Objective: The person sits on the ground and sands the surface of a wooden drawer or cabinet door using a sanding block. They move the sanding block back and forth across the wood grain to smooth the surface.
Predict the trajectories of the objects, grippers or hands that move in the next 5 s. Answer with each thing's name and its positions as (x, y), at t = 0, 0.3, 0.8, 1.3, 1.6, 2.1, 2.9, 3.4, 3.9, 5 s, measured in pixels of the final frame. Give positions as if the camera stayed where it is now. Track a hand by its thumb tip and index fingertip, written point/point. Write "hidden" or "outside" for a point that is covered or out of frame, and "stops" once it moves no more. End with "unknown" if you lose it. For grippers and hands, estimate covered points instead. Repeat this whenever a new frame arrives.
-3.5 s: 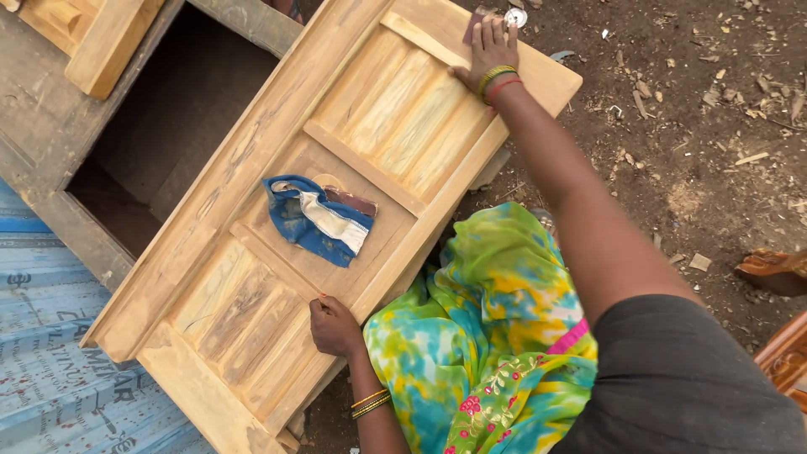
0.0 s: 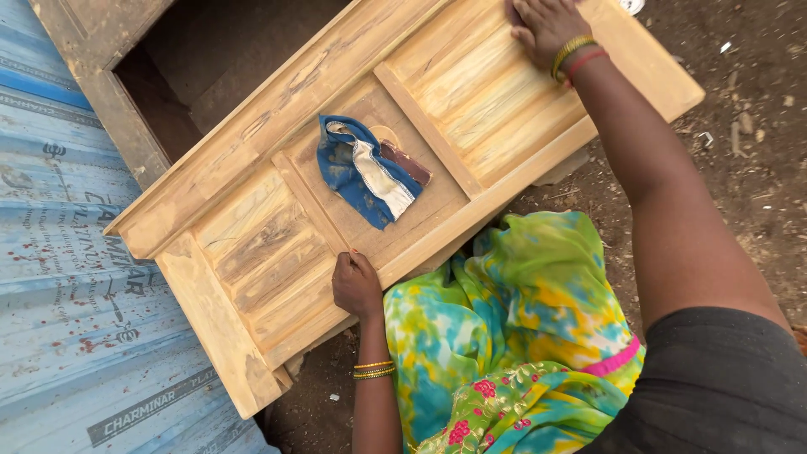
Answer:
maroon sandpaper piece: (517, 11) (640, 77) (660, 67) (659, 84) (636, 95) (626, 68) (599, 37) (627, 52) outside hidden
left hand: (352, 250)/(358, 265) (350, 252)/(355, 265) (350, 258)/(355, 273) (349, 262)/(356, 277) (351, 261)/(358, 276) (355, 260)/(361, 275) (362, 257)/(369, 273) (356, 259)/(364, 273) (365, 264)/(369, 276) (365, 260)/(368, 273)
right hand: (521, 38)/(528, 3) (595, 111)/(597, 76) (683, 38)/(675, 40) (689, 71)/(682, 63) (660, 114)/(644, 83) (593, 89)/(629, 57) (578, 59)/(604, 25) (611, 83)/(631, 40) outside outside

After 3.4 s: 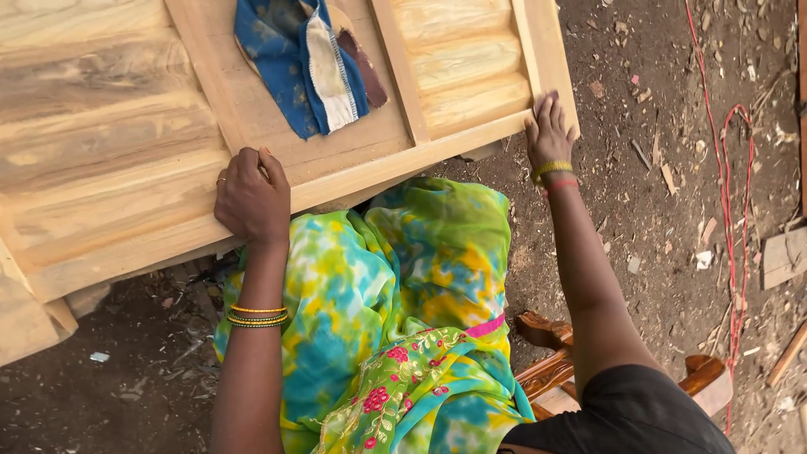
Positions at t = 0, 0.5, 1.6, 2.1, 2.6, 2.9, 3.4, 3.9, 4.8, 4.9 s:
maroon sandpaper piece: (545, 102) outside hidden hidden (572, 115) (570, 91) (565, 51) (564, 35) (562, 6) (562, 3)
left hand: (261, 146)/(261, 169) (267, 159)/(264, 178) stops
right hand: (527, 118)/(548, 96) outside outside outside (555, 124)/(584, 108) (552, 98)/(582, 82) (547, 81)/(570, 58) (552, 23)/(564, 14) (542, 14)/(551, 1) (536, 27)/(555, 1)

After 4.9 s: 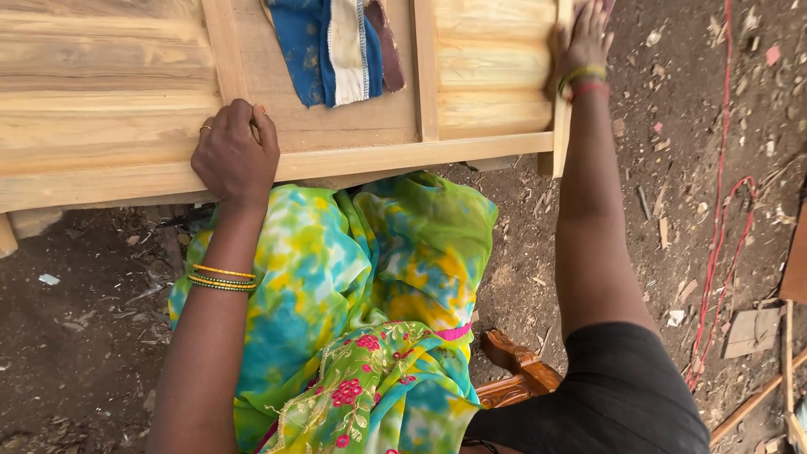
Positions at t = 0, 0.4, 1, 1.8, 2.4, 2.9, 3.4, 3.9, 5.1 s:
maroon sandpaper piece: (596, 8) (576, 152) (590, 148) (572, 149) (570, 148) (586, 130) (568, 129) (565, 117) (567, 121)
right hand: (564, 27)/(590, 3) (532, 173)/(571, 151) (610, 152)/(606, 144) (550, 165)/(573, 144) (558, 152)/(575, 132) (573, 145)/(583, 129) (569, 135)/(575, 109) stops

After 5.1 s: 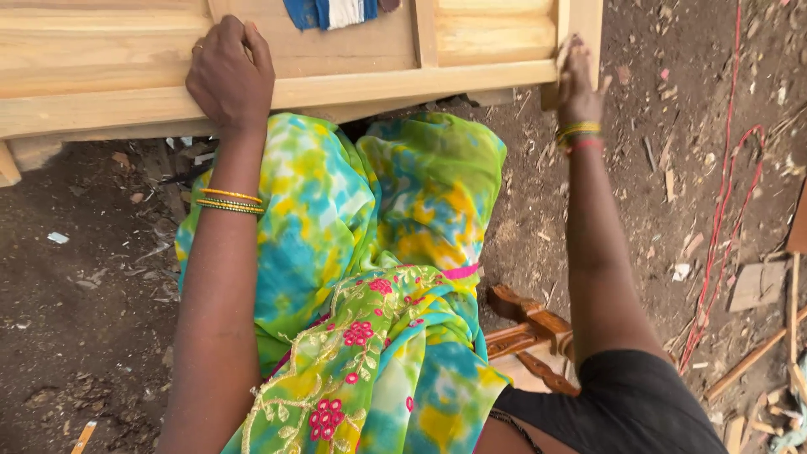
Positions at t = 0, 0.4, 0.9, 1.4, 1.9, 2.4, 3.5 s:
maroon sandpaper piece: (571, 48) (585, 35) (591, 30) (573, 58) (572, 42) (546, 57) (546, 80)
left hand: (239, 14)/(234, 34) (240, 20)/(235, 40) (238, 10)/(232, 33) outside/(237, 19) outside/(236, 14) outside/(227, 12) outside/(218, 3)
right hand: (570, 59)/(578, 34) (575, 48)/(584, 33) (580, 34)/(590, 38) (564, 69)/(567, 59) (547, 59)/(557, 41) (534, 62)/(533, 55) (529, 89)/(527, 73)

